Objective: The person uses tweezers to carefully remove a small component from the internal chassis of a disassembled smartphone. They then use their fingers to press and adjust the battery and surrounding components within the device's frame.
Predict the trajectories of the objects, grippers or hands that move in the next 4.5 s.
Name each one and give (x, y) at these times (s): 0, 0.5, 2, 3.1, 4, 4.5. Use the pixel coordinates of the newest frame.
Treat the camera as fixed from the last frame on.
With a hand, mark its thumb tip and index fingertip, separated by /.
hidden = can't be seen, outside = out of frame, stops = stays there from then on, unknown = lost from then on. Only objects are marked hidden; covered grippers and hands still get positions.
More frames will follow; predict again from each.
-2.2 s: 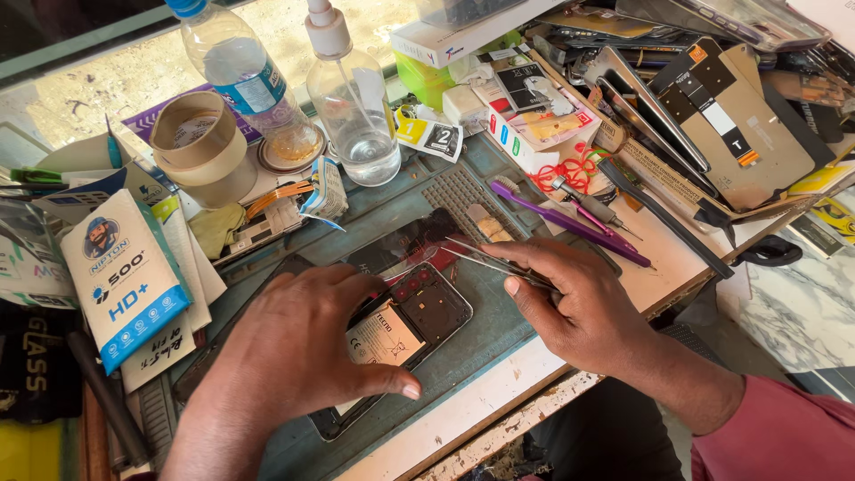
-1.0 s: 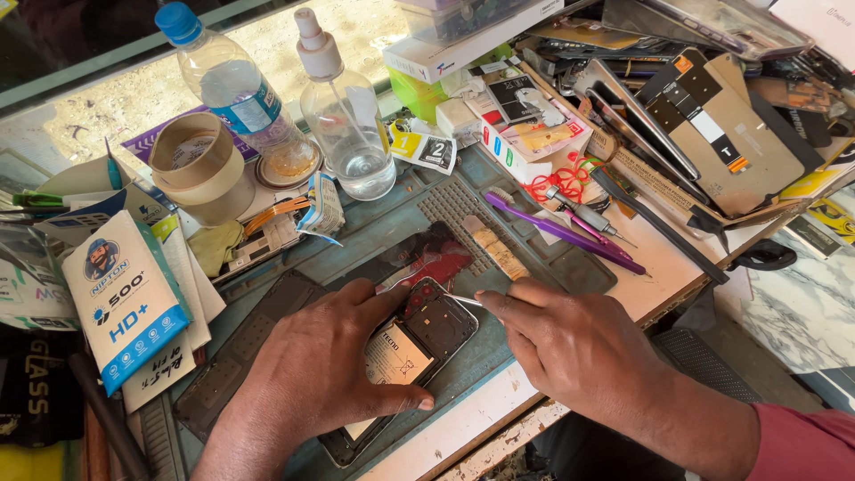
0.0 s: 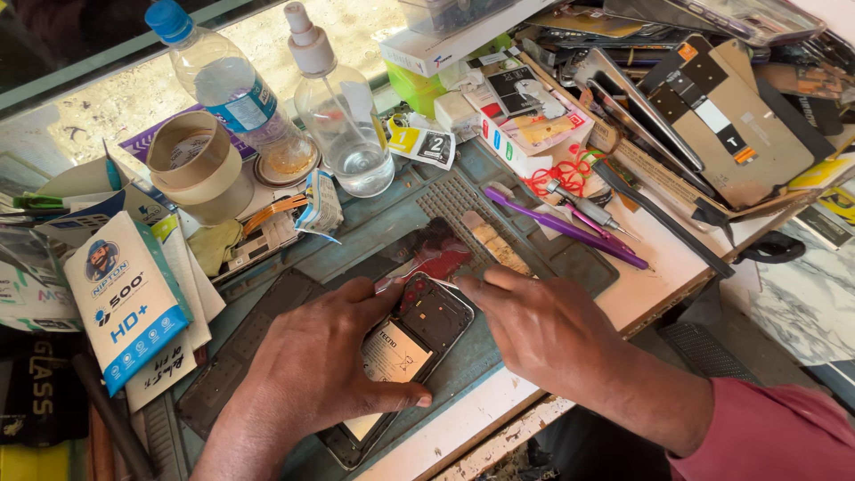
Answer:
metal tweezers: (448, 285) (457, 292) (436, 285) (464, 302) (464, 294) (466, 289)
opened phone chassis with exposed battery: (397, 361) (399, 362) (389, 367) (365, 422) stops
left hand: (421, 412)/(394, 288) (420, 411)/(401, 286) (410, 411)/(398, 295) outside outside/(362, 460) outside/(306, 472)
right hand: (490, 319)/(472, 281) (487, 311)/(467, 287) (479, 317)/(454, 276) (475, 316)/(456, 282) (477, 312)/(459, 278) (479, 304)/(463, 272)

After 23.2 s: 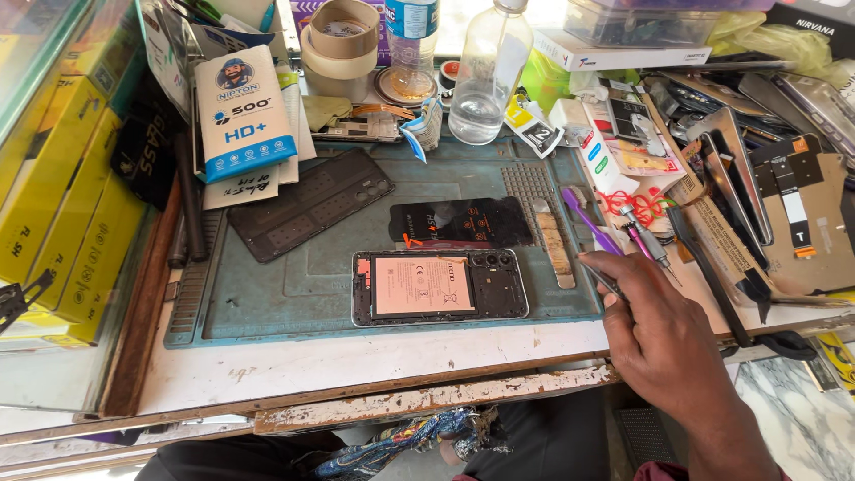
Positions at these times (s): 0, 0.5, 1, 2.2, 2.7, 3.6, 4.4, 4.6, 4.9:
metal tweezers: (601, 277) (618, 290) (588, 298) hidden hidden hidden hidden hidden hidden
intact black smartphone: hidden hidden hidden outside (826, 189) (808, 198) (812, 203) (812, 206) (807, 217)
right hand: (613, 300)/(594, 257) (605, 295)/(605, 279) (560, 294)/(586, 292) (776, 244)/outside (780, 201)/outside (783, 233)/outside (782, 234)/outside (781, 239)/outside (831, 241)/outside

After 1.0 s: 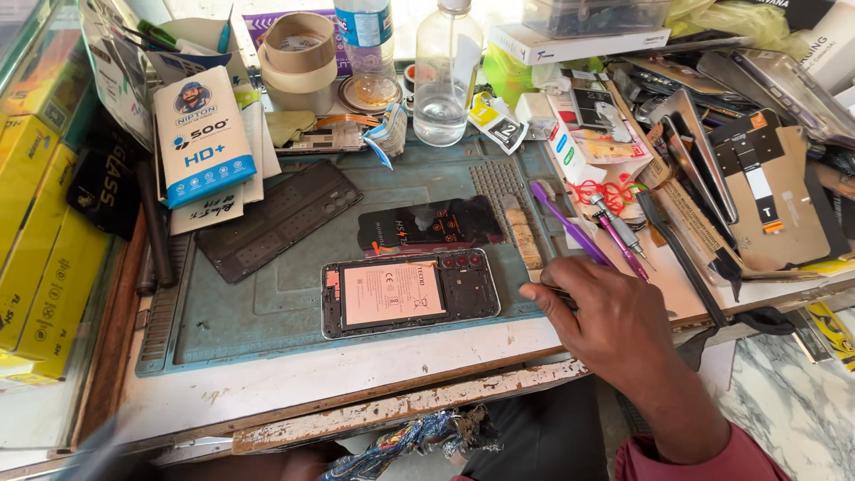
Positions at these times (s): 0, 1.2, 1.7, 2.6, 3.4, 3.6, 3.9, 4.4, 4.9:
intact black smartphone: hidden (805, 188) (778, 165) (762, 175) (767, 179) (767, 183) (763, 194) stops
right hand: (527, 289)/(552, 285) (729, 224)/(849, 173) (737, 179)/(833, 147) (742, 211)/(819, 181) (742, 212)/(822, 184) (741, 217)/(826, 185) (785, 216)/outside (527, 331)/(500, 299) (481, 333)/(449, 302)

